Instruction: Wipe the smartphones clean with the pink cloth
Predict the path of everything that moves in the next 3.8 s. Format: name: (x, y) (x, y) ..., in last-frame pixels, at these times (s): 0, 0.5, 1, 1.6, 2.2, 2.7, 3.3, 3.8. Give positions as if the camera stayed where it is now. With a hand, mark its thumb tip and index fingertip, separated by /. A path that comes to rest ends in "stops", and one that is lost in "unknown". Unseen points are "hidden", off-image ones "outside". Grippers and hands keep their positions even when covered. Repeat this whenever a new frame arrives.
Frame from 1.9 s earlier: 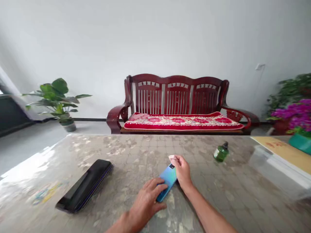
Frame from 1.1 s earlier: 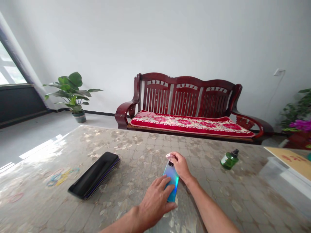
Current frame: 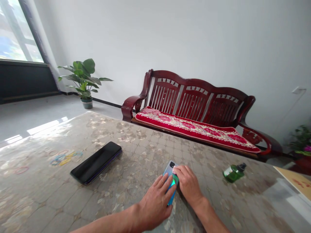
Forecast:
small pink cloth: (175, 170) (175, 173) (176, 174) (168, 165) (170, 172) (174, 174) (176, 169) (171, 166)
right hand: (178, 173)/(172, 171) (179, 176)/(172, 174) (181, 177)/(174, 177) (171, 166)/(167, 169) (173, 173)/(169, 176) (178, 173)/(172, 176) (180, 171)/(174, 173) (174, 168)/(169, 170)

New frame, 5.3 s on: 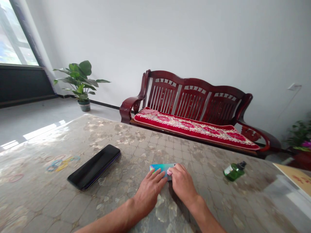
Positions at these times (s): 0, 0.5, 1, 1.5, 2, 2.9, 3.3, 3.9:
blue iridescent smartphone: (165, 172) (164, 171) (165, 171) (166, 168) (166, 169) (163, 172) (165, 178) (170, 179)
small pink cloth: (170, 172) (166, 168) (167, 167) (167, 166) (163, 165) (171, 162) (170, 164) (169, 164)
left hand: (156, 188)/(168, 180) (160, 185)/(164, 182) (156, 182)/(162, 178) (153, 177)/(161, 173) (150, 177)/(158, 171) (158, 186)/(158, 172) (159, 195)/(162, 185) (162, 196)/(166, 195)
right hand: (174, 171)/(168, 174) (171, 167)/(165, 169) (170, 167)/(165, 168) (171, 166)/(166, 168) (166, 166)/(161, 168) (173, 163)/(168, 164) (173, 165)/(168, 165) (172, 166)/(167, 167)

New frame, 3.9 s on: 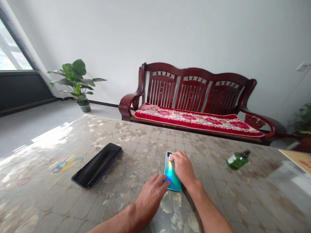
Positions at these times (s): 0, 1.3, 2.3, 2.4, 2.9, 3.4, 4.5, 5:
blue iridescent smartphone: (173, 172) (178, 170) stops
small pink cloth: (172, 158) (180, 173) (176, 159) (176, 158) (174, 162) (176, 173) (181, 184) (183, 183)
left hand: (166, 189)/(170, 187) (178, 198)/(179, 200) (177, 198)/(179, 201) (177, 198)/(179, 200) (176, 198)/(178, 202) (175, 197)/(177, 202) (173, 198)/(182, 196) (169, 200)/(183, 187)
right hand: (174, 159)/(170, 161) (182, 173)/(177, 175) (179, 161)/(174, 162) (178, 159)/(173, 161) (177, 162)/(173, 167) (179, 170)/(175, 176) (189, 184)/(182, 188) (189, 183)/(183, 187)

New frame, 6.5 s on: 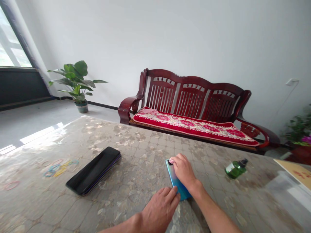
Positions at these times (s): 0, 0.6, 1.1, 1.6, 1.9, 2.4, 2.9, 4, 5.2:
blue iridescent smartphone: (177, 179) (176, 179) (176, 179) (176, 179) (178, 178) (178, 177) (179, 178) (176, 178) (169, 175)
small pink cloth: (172, 161) (167, 167) (168, 168) (170, 175) (174, 171) (177, 184) (187, 185) (190, 183) (185, 166)
left hand: (172, 211)/(181, 198) (172, 213)/(180, 199) (173, 213)/(181, 197) (172, 207)/(181, 199) (171, 207)/(180, 199) (168, 202)/(177, 197) (169, 201)/(179, 186) (181, 201)/(179, 177) (164, 181)/(168, 177)
right hand: (175, 161)/(170, 163) (170, 166)/(165, 170) (171, 165)/(167, 171) (175, 172)/(169, 178) (178, 170)/(171, 173) (182, 183)/(175, 188) (193, 186)/(185, 184) (191, 186)/(192, 185) (188, 167)/(180, 167)

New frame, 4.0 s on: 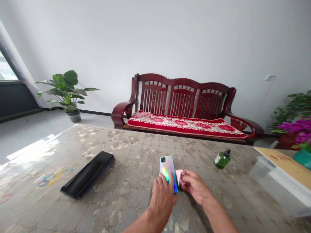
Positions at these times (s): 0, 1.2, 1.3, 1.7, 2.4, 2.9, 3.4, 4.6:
blue iridescent smartphone: (169, 174) (161, 172) (160, 170) (160, 168) (162, 165) stops
small pink cloth: (180, 177) (174, 161) (172, 162) (165, 165) (167, 161) (162, 164) (158, 164) (169, 159)
left hand: (174, 195)/(171, 173) (156, 178)/(161, 174) (157, 175)/(161, 172) (156, 171)/(158, 170) (155, 166)/(156, 167) stops
right hand: (181, 179)/(182, 178) (177, 162)/(170, 162) (175, 163)/(168, 162) (168, 165)/(162, 163) (170, 161)/(165, 160) (166, 163)/(161, 163) (162, 164)/(156, 162) (172, 160)/(166, 160)

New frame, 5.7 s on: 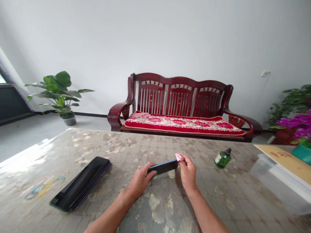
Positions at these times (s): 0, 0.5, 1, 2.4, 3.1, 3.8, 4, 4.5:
blue iridescent smartphone: (162, 168) (162, 167) (161, 167) (155, 170) (157, 172) (156, 164) stops
small pink cloth: (179, 157) (179, 158) (178, 158) (157, 165) (150, 170) (168, 158) (168, 161) (166, 161)
left hand: (155, 171)/(157, 168) (155, 170)/(157, 167) (152, 169)/(154, 167) (153, 168)/(155, 170) (154, 167)/(155, 172) stops
right hand: (180, 158)/(177, 155) (179, 160)/(177, 156) (176, 160)/(175, 156) (162, 169)/(156, 159) (158, 174)/(151, 164) (169, 160)/(166, 155) (173, 159)/(166, 156) (168, 159)/(165, 158)

